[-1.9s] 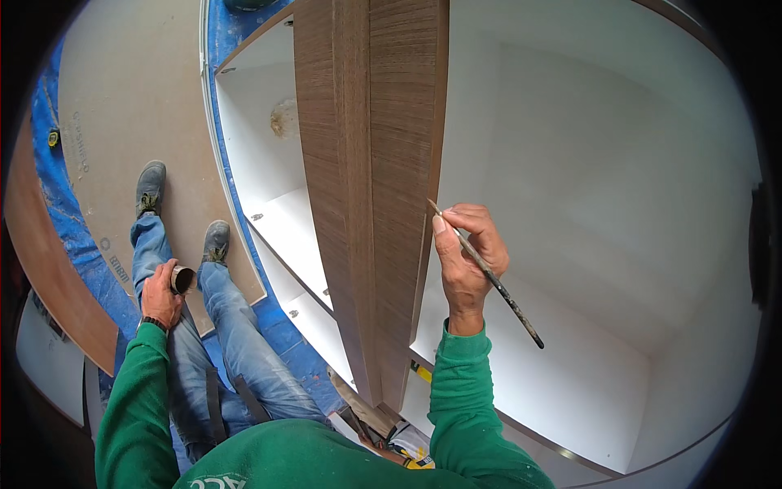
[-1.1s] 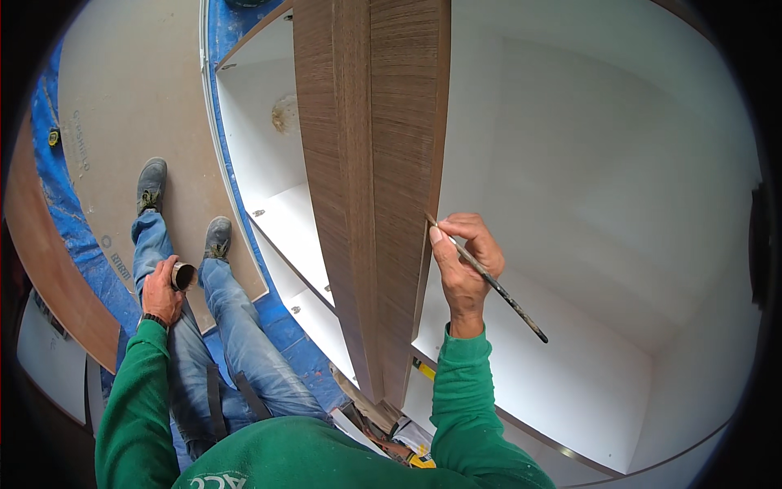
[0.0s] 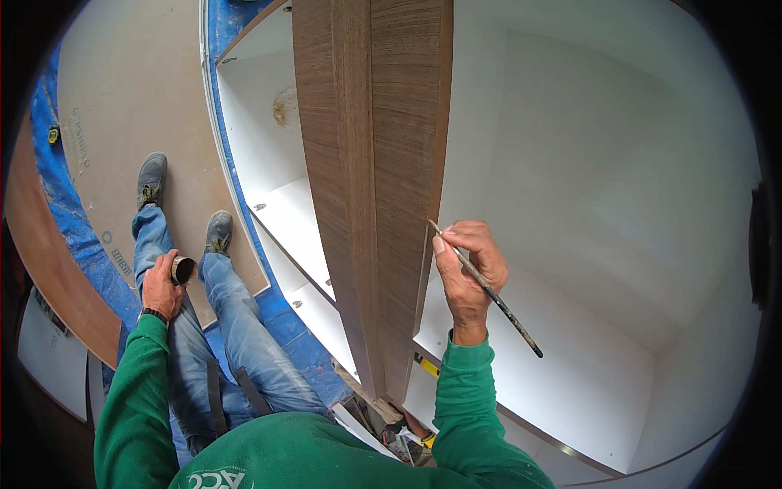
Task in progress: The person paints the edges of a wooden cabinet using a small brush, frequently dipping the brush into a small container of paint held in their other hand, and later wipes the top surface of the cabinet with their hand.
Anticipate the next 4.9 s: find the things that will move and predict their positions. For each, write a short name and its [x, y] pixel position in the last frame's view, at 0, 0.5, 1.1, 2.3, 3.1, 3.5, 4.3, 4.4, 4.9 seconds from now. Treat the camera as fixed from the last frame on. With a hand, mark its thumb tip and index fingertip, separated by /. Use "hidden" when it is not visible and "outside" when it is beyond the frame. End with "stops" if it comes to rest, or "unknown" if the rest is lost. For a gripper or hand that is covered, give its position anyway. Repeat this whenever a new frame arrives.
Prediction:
thin dark paintbrush: [486, 287] [488, 278] [491, 278] [495, 268] [505, 283] [498, 275] [459, 271] [471, 286] [479, 391]
small open metal paint can: [181, 270] [180, 268] [182, 267] [181, 268] [181, 268] [173, 271] [151, 278] [153, 278] [298, 320]
left hand: [174, 286]/[175, 252] [175, 284]/[175, 250] [175, 283]/[176, 249] [178, 284]/[175, 251] [173, 284]/[174, 251] [176, 282]/[167, 253] [161, 284]/[140, 256] [167, 283]/[144, 254] [305, 318]/[298, 270]
right hand: [437, 241]/[446, 239] [440, 231]/[448, 228] [441, 226]/[449, 223] [442, 208]/[450, 206] [454, 238]/[464, 234] [462, 224]/[472, 212] [426, 244]/[445, 197] [447, 254]/[458, 213] [429, 414]/[441, 390]

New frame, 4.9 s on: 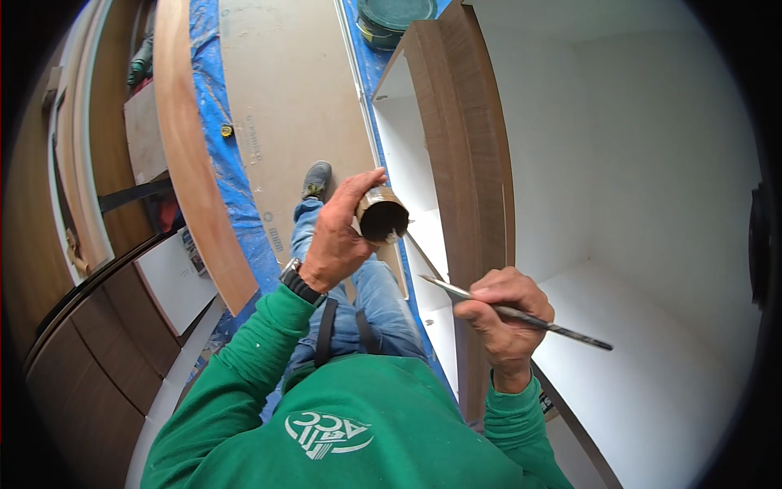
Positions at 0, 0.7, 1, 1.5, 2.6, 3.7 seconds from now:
thin dark paintbrush: [516, 314] [459, 341] [424, 335] [387, 327] [555, 270] [543, 257]
small open metal paint can: [381, 215] [375, 276] [351, 266] [328, 251] [332, 292] [335, 287]
left hand: [391, 225]/[383, 169] [368, 278]/[372, 233] [340, 268]/[349, 219] [302, 246]/[327, 198] [334, 307]/[333, 283] [330, 298]/[330, 274]
right hand: [453, 313]/[474, 295] [407, 311]/[412, 302] [375, 302]/[375, 290] [342, 294]/[342, 277] [542, 243]/[543, 229] [521, 210]/[523, 200]

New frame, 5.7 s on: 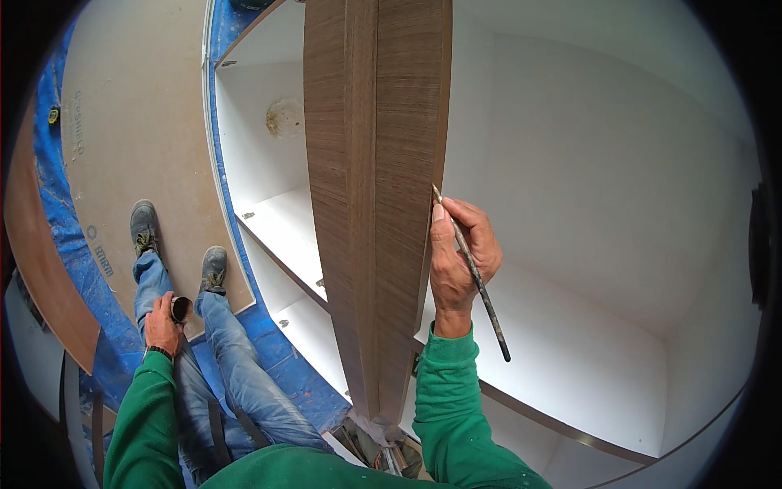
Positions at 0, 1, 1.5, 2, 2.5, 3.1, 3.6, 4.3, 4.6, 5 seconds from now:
thin dark paintbrush: [474, 271] [473, 290] [472, 299] [470, 297] [472, 300] [468, 305] [469, 308] [470, 305] [467, 313] [464, 317]

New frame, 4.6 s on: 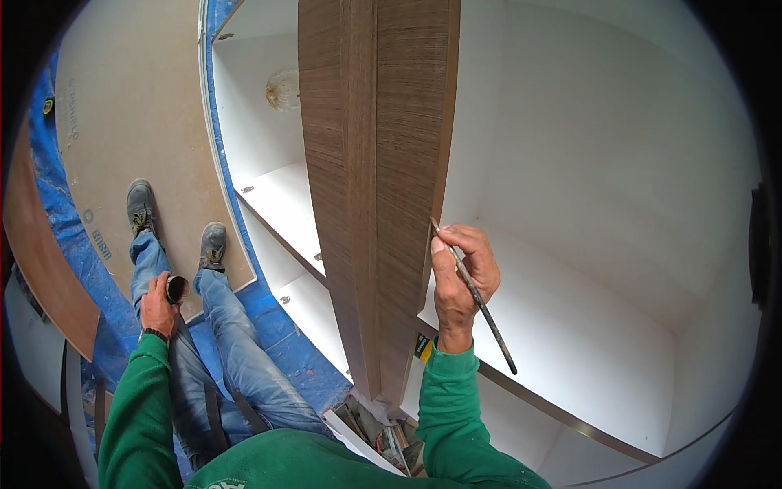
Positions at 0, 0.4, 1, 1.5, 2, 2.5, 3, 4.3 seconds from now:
thin dark paintbrush: [475, 293] [472, 297] [471, 302] [469, 301] [469, 306] [467, 303] [467, 309] [448, 447]
small open metal paint can: [175, 289] [175, 288] [174, 289] [174, 290] [174, 290] [175, 290] [174, 290] [256, 331]
left hand: [174, 303]/[166, 273] [173, 305]/[165, 273] [172, 305]/[165, 274] [172, 304]/[165, 275] [173, 305]/[165, 275] [173, 304]/[165, 275] [173, 304]/[165, 274] [255, 336]/[262, 293]
right hand: [440, 245]/[446, 236] [438, 248]/[442, 240] [437, 250]/[444, 242] [436, 249]/[442, 242] [436, 256]/[441, 249] [435, 254]/[440, 246] [433, 261]/[439, 252] [407, 439]/[418, 436]

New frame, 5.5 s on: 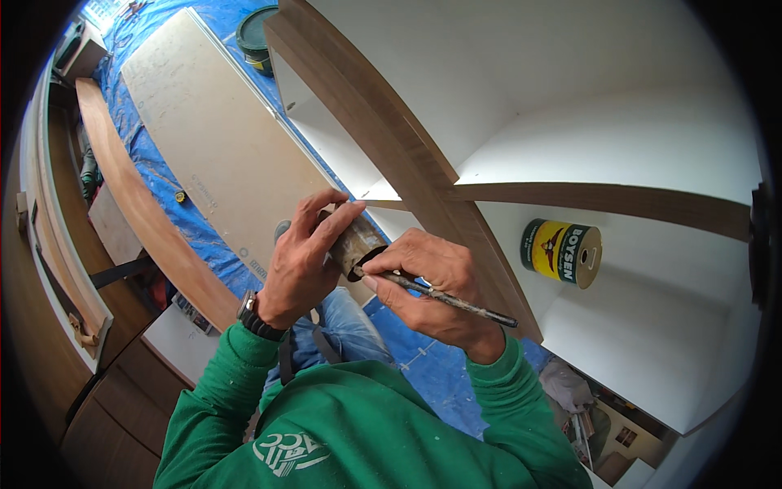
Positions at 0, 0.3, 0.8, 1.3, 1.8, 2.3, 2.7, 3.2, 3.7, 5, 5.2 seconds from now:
thin dark paintbrush: [436, 295] [427, 253] [439, 176] [463, 161] [461, 146] [457, 148] [457, 149] [461, 159] [458, 150] [463, 163] [458, 159]
small open metal paint can: [354, 243] [335, 227] [287, 254] [307, 290] stops
left hand: [342, 250]/[363, 203] [332, 236]/[341, 190] [293, 266]/[289, 235] [312, 303]/[303, 281] stops
right hand: [374, 277]/[376, 264] [378, 256]/[384, 251] [458, 179]/[445, 168] [434, 143]/[435, 135] [427, 127]/[430, 124] [423, 129]/[424, 125] [424, 132]/[424, 126] [430, 140]/[430, 134] [423, 131]/[424, 126] [431, 144]/[432, 137] [427, 138]/[426, 131]

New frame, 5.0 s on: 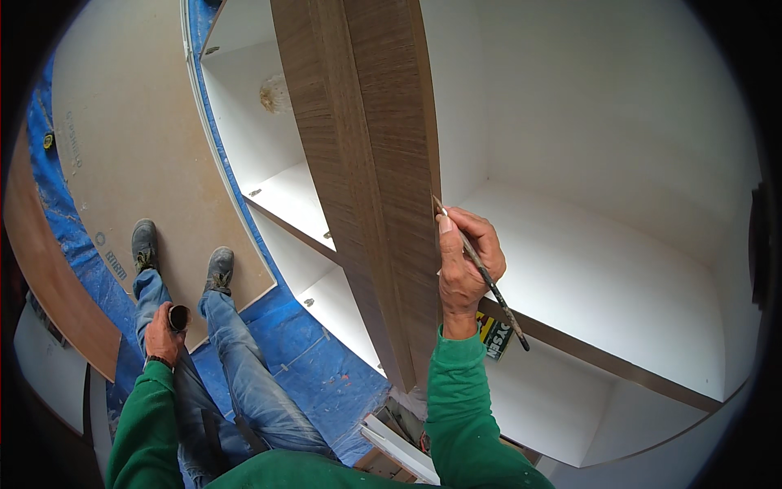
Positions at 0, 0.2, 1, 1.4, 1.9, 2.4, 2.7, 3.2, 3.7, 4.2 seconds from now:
thin dark paintbrush: [484, 271] [481, 265] [480, 271] [482, 280] [479, 281] [480, 281] [481, 282] [482, 289] stops
right hand: [444, 222]/[450, 214] [442, 212]/[449, 205] [442, 219]/[448, 210] [443, 228]/[449, 221] [441, 229]/[447, 222] [442, 229]/[448, 221] [443, 231]/[449, 222] [444, 239]/[450, 231] stops

